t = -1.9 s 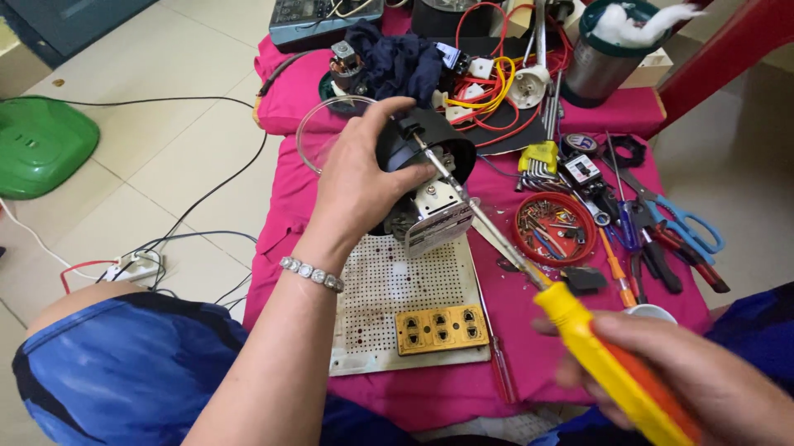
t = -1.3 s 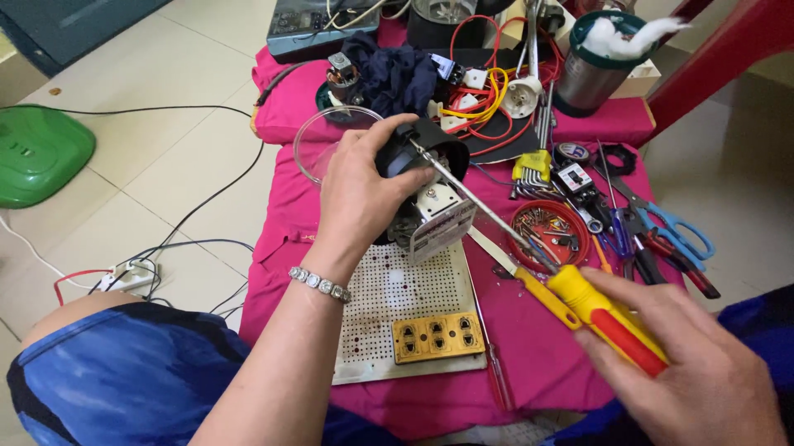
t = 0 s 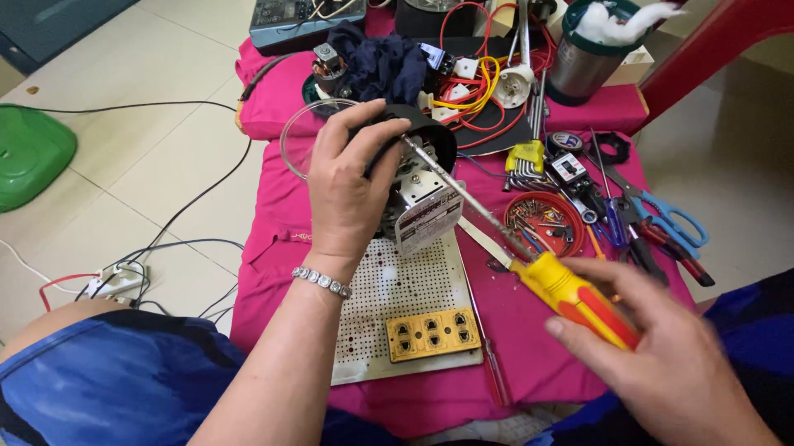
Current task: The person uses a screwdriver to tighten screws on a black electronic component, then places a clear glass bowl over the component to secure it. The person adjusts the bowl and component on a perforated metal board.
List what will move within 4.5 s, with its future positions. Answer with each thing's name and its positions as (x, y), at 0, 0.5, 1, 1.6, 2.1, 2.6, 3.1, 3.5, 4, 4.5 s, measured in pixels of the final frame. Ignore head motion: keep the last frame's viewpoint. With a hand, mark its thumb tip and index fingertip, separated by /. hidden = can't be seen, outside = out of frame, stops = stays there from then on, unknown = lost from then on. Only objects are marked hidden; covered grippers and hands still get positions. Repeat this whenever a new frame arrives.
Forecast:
yellow and red screwdriver: (533, 264) (536, 280) (539, 280) (538, 257) (538, 269) (541, 250) (537, 262) (543, 259) (580, 248) (525, 240)
left hand: (403, 150)/(404, 126) (401, 149)/(406, 121) (400, 151)/(405, 123) (398, 147)/(403, 117) (399, 148)/(404, 122) (397, 145)/(399, 120) (397, 144)/(402, 117) (400, 148)/(404, 123) (404, 148)/(403, 127) (411, 144)/(421, 139)
right hand: (571, 328)/(568, 292) (587, 304)/(545, 299) (591, 315)/(549, 304) (583, 314)/(571, 287) (595, 291)/(560, 319) (569, 333)/(570, 258) (584, 298)/(560, 282) (570, 310)/(561, 266) (587, 300)/(594, 262) (524, 269)/(541, 245)

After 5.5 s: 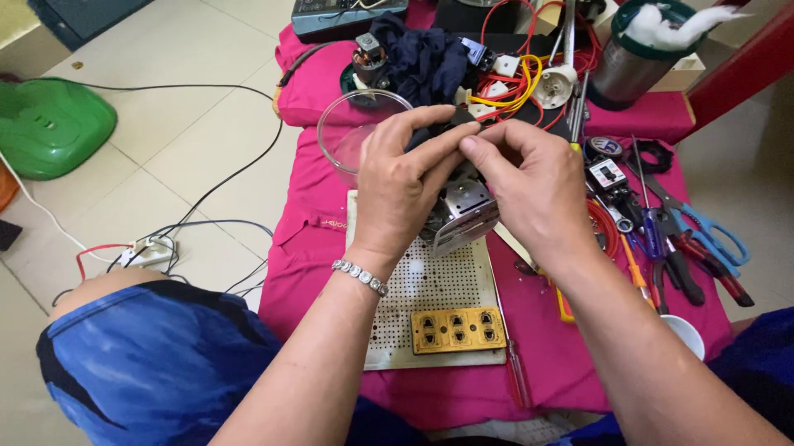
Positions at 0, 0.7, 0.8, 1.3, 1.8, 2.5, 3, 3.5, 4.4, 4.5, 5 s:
black electric meter with white faceplate: (459, 196) (475, 189) (472, 188) (458, 186) (458, 183) (449, 227) (449, 231) (448, 233) (450, 246) stops
clear glass bowl cover: (355, 134) (355, 134) (355, 134) (355, 134) (355, 134) (355, 134) (355, 134) (355, 134) (355, 134) (355, 134) (371, 137)
black retaining ring: hidden (466, 144) (462, 142) (450, 140) (452, 141) (442, 226) (444, 236) (446, 233) (464, 212) (476, 191) (513, 156)
left hand: (467, 147)/(479, 126) (469, 157)/(473, 128) (465, 155)/(471, 125) (446, 122)/(455, 100) (435, 115)/(447, 100) (374, 178)/(388, 169) (404, 197)/(404, 194) (401, 195)/(402, 191) (378, 151)/(372, 163) (355, 145)/(337, 156) (349, 165)/(360, 168)
right hand: (470, 147)/(468, 150) (577, 181)/(584, 174) (543, 160)/(540, 135) (469, 143)/(473, 119) (523, 152)/(478, 171) (486, 198)/(485, 197) (487, 206)/(488, 208) (482, 204)/(484, 202) (510, 176)/(505, 172) (527, 164)/(520, 165) (583, 138)/(565, 146)

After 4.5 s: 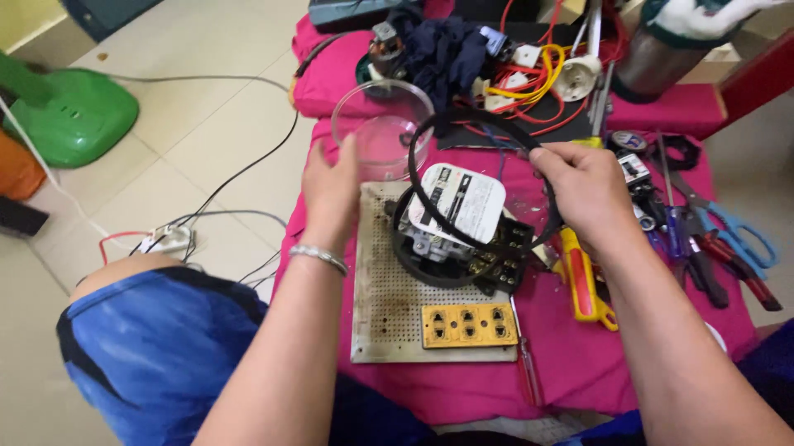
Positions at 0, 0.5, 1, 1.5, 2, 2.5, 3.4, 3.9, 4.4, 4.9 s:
clear glass bowl cover: (382, 129) (371, 129) (394, 116) (447, 133) (461, 106) (467, 118) (483, 111) (480, 119) (481, 129) (478, 146)
black retaining ring: (484, 183) (524, 147) (632, 94) (448, 111) (458, 92) (464, 104) (483, 105) (483, 94) (481, 115) (479, 138)
left hand: (359, 133)/(341, 144) (355, 154)/(366, 157) (347, 132)/(332, 93) (380, 138)/(380, 84) (364, 119)/(370, 61) (312, 103)/(389, 62) (393, 140)/(406, 73) (330, 106)/(397, 60) (344, 117)/(393, 78) (353, 121)/(391, 90)
right hand: (538, 156)/(531, 156) (600, 128)/(580, 136) (718, 50)/(697, 47) (480, 180)/(446, 141) (662, 73)/(533, 62) (553, 124)/(509, 86) (621, 78)/(535, 50) (611, 90)/(529, 69) (612, 91)/(527, 76) (611, 103)/(555, 97)

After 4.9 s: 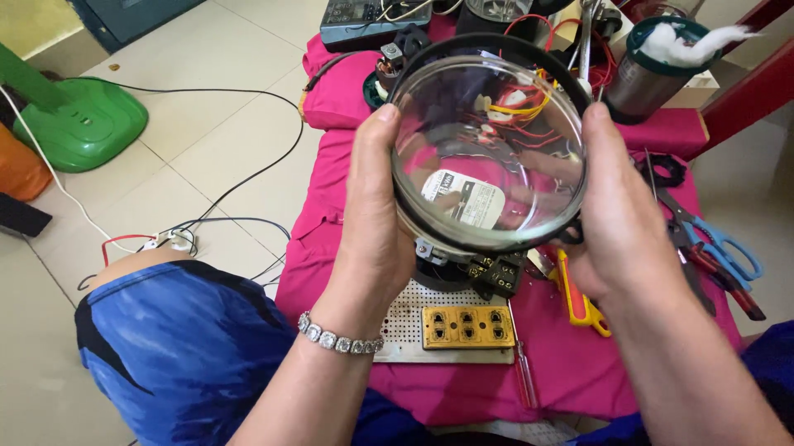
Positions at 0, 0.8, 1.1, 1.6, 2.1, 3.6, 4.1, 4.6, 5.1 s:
clear glass bowl cover: (488, 151) (491, 156) (488, 160) (486, 159) (495, 148) (502, 108) (545, 92) (557, 108) (519, 140)
black retaining ring: (489, 144) (491, 152) (488, 158) (486, 154) (510, 145) (730, 182) (757, 214) (778, 181) (553, 138)
left hand: (382, 122)/(410, 100) (381, 109)/(410, 97) (377, 113)/(417, 105) (363, 109)/(411, 95) (381, 112)/(449, 106) (410, 70)/(489, 62) (477, 35)/(511, 49) (390, 99)/(465, 100) (398, 130)/(432, 146)
right hand: (606, 114)/(556, 112) (609, 114)/(553, 113) (602, 117)/(552, 116) (599, 116)/(554, 111) (616, 123)/(554, 113) (640, 119)/(585, 105) (667, 116)/(592, 134) (669, 131)/(631, 135) (630, 128)/(595, 144)

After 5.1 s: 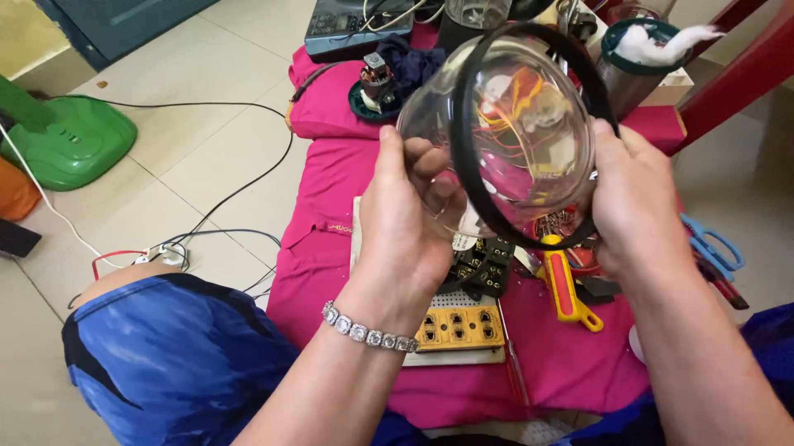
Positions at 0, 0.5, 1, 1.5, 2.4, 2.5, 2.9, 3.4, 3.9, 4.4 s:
clear glass bowl cover: (499, 139) (516, 139) (532, 129) (541, 121) (528, 118) (536, 116) (550, 127) (535, 131) (475, 123) (450, 188)
black retaining ring: (533, 136) (500, 161) (515, 155) (520, 144) (507, 134) (512, 135) (519, 142) (513, 152) (466, 147) (445, 205)
left hand: (381, 133)/(415, 148) (371, 125)/(410, 165) (402, 135)/(438, 152) (410, 134)/(445, 127) (394, 144)/(441, 142) (402, 143)/(450, 142) (412, 132)/(431, 121) (400, 135)/(428, 151) (369, 139)/(392, 154) (377, 168)/(386, 192)
right hand: (606, 125)/(574, 141) (640, 105)/(565, 108) (606, 120)/(572, 114) (644, 119)/(589, 123) (620, 108)/(571, 126) (619, 116)/(585, 147) (630, 103)/(586, 95) (623, 112)/(585, 125) (555, 106)/(533, 107) (524, 216)/(511, 211)

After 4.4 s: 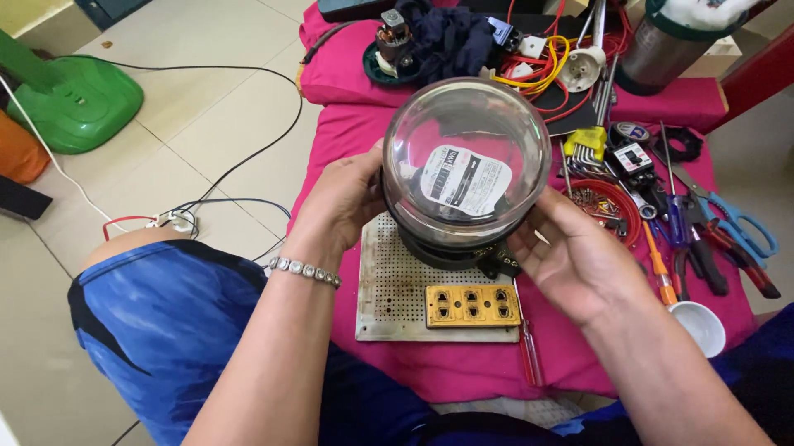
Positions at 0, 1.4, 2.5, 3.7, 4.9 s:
clear glass bowl cover: (465, 161) (471, 193) (466, 193) stops
black retaining ring: (459, 180) (466, 205) stops
left hand: (387, 138)/(396, 165) (403, 169)/(405, 174) (372, 167)/(377, 169) (393, 181)/(395, 179) (389, 181)/(398, 180)
right hand: (545, 194)/(530, 188) (517, 218)/(517, 212) (523, 231)/(528, 221) (523, 228)/(527, 226) (429, 256)/(466, 122)

